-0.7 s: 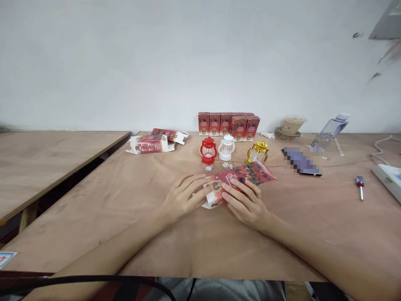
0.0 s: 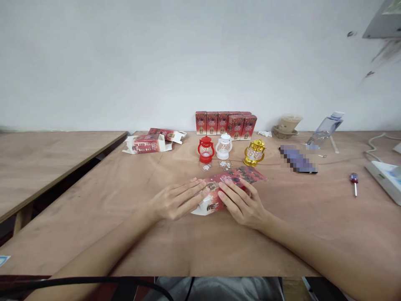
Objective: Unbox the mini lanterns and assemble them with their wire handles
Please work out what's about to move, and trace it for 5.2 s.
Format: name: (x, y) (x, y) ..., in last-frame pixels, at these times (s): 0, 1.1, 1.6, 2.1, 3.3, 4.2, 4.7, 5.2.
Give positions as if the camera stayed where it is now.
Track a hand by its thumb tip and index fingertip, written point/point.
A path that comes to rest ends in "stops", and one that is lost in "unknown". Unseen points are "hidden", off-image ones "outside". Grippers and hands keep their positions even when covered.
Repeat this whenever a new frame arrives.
red printed lantern carton: (224, 189) (222, 193) (190, 204) hidden (131, 162) stops
gold mini lantern: (254, 153) (254, 153) (254, 153) (254, 153) (214, 173) (227, 184) (225, 182) (221, 179)
left hand: (197, 200)/(209, 194) (191, 208)/(212, 198) (189, 228)/(200, 200) unknown
right hand: (228, 203)/(217, 195) (230, 202)/(219, 195) (207, 245)/(197, 222) (258, 147)/(262, 132) (223, 190)/(224, 180) (237, 169)/(238, 176) (243, 167)/(243, 174) (247, 160)/(246, 170)

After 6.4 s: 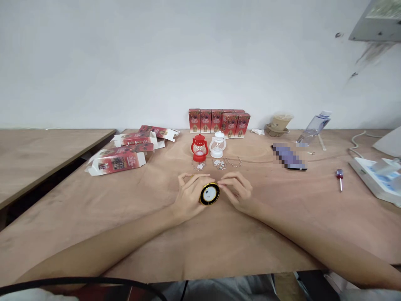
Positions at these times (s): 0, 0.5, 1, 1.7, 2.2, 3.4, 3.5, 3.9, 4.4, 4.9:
right hand: (224, 186)/(219, 185) (216, 190)/(216, 191) (229, 179)/(228, 180) (241, 160)/(238, 155) (216, 193)/(215, 196) (217, 196)/(216, 201) (217, 197)/(216, 201) (217, 198)/(216, 203) (216, 196)/(214, 186) (216, 196)/(214, 182)

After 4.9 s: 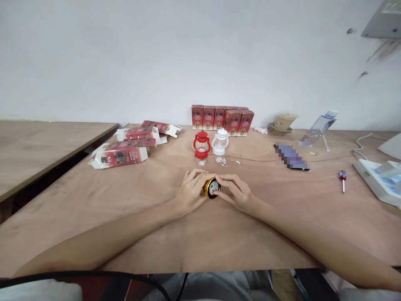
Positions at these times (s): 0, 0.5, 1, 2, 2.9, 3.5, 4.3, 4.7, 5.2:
right hand: (217, 192)/(215, 178) (215, 193)/(217, 190) (224, 189)/(220, 186) (217, 185)/(217, 184) (218, 187)/(216, 185) (218, 187)/(215, 186) (218, 188)/(217, 187) (218, 187)/(216, 185) (217, 185)/(219, 192)

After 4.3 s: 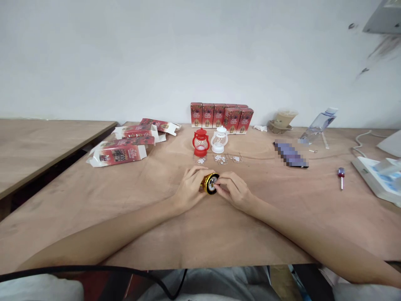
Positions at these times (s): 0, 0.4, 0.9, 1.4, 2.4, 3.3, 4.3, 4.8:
gold mini lantern: (209, 182) (209, 182) (209, 182) (209, 182) (208, 181) (208, 181) (207, 182) (213, 191)
left hand: (209, 184)/(214, 174) (208, 183)/(214, 173) (207, 182)/(214, 174) (207, 183)/(215, 173) (207, 182)/(214, 173) (208, 182)/(213, 173) (206, 184)/(213, 174) (224, 211)/(231, 212)
right hand: (217, 185)/(216, 185) (217, 184)/(215, 183) (215, 183)/(218, 189) (216, 183)/(215, 184) (215, 183)/(213, 184) (217, 183)/(215, 183) (238, 158)/(238, 159) (225, 166)/(214, 159)

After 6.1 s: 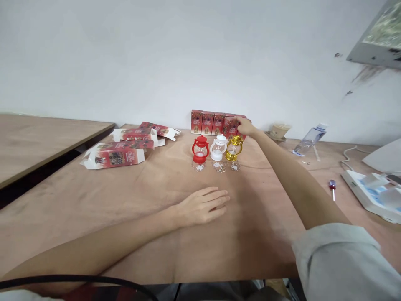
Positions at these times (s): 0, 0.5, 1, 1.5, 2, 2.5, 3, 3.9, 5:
red printed lantern carton: (231, 127) (233, 128) (235, 159) (214, 181) (211, 178) (210, 176) (219, 183) (206, 168) (194, 159)
left hand: (221, 211)/(223, 210) (220, 210)/(221, 210) (210, 186)/(205, 170) (198, 179)/(196, 173) (192, 174)/(194, 176) (192, 173)/(194, 174) (202, 196)/(196, 177) (196, 179)/(186, 164) (200, 173)/(189, 145)
right hand: (238, 128)/(232, 120) (235, 135)/(237, 121) (252, 154)/(254, 139) (232, 186)/(226, 169) (242, 183)/(236, 174) (236, 182)/(230, 188) (231, 187)/(226, 183) unknown

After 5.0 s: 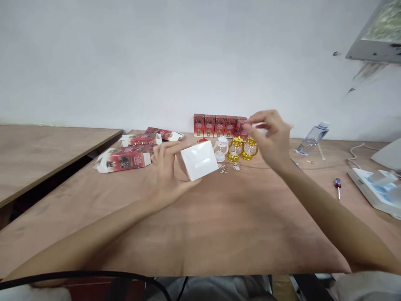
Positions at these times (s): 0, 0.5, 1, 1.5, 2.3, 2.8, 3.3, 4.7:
red printed lantern carton: (194, 159) (187, 146) (187, 145) (198, 149) (201, 154) (207, 149) (195, 152) (128, 141)
left hand: (201, 173)/(190, 148) (208, 165)/(198, 153) (202, 163)/(205, 154) (201, 164)/(201, 144) (203, 167)/(214, 158) (197, 164)/(202, 147) (200, 154)/(195, 151) (129, 138)/(100, 136)
right hand: (246, 127)/(245, 126) (204, 165)/(212, 154) (205, 169)/(212, 163) (213, 160)/(215, 161) (213, 166)/(209, 163) (234, 149)/(220, 138) (222, 147)/(223, 133) (257, 135)/(258, 127)

